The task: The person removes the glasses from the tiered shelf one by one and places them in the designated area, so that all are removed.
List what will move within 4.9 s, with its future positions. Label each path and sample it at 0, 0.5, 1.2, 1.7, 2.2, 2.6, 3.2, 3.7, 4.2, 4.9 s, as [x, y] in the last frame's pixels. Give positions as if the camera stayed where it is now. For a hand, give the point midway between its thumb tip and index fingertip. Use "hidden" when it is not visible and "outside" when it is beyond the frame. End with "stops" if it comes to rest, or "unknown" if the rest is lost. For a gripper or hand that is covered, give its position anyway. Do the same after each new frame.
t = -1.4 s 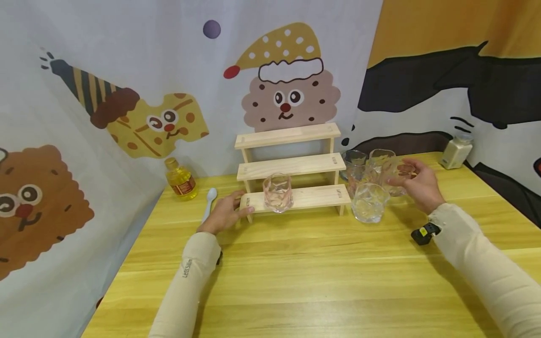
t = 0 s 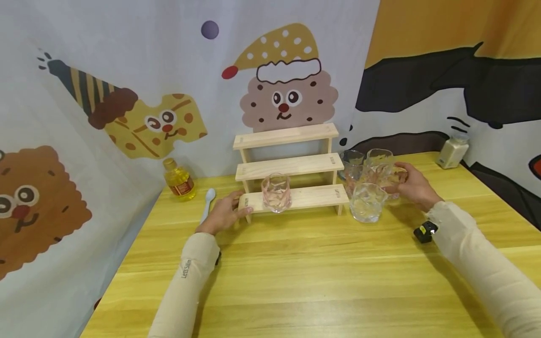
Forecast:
pink faceted glass: [276, 192] [276, 192] [276, 192] [276, 192] [276, 191] [277, 192] [292, 191] [325, 184] [368, 172] [409, 181]
right hand: [393, 175] [406, 154] [342, 153] [294, 176] [275, 185] [277, 184] [291, 182] [325, 175] [372, 162] [415, 169]

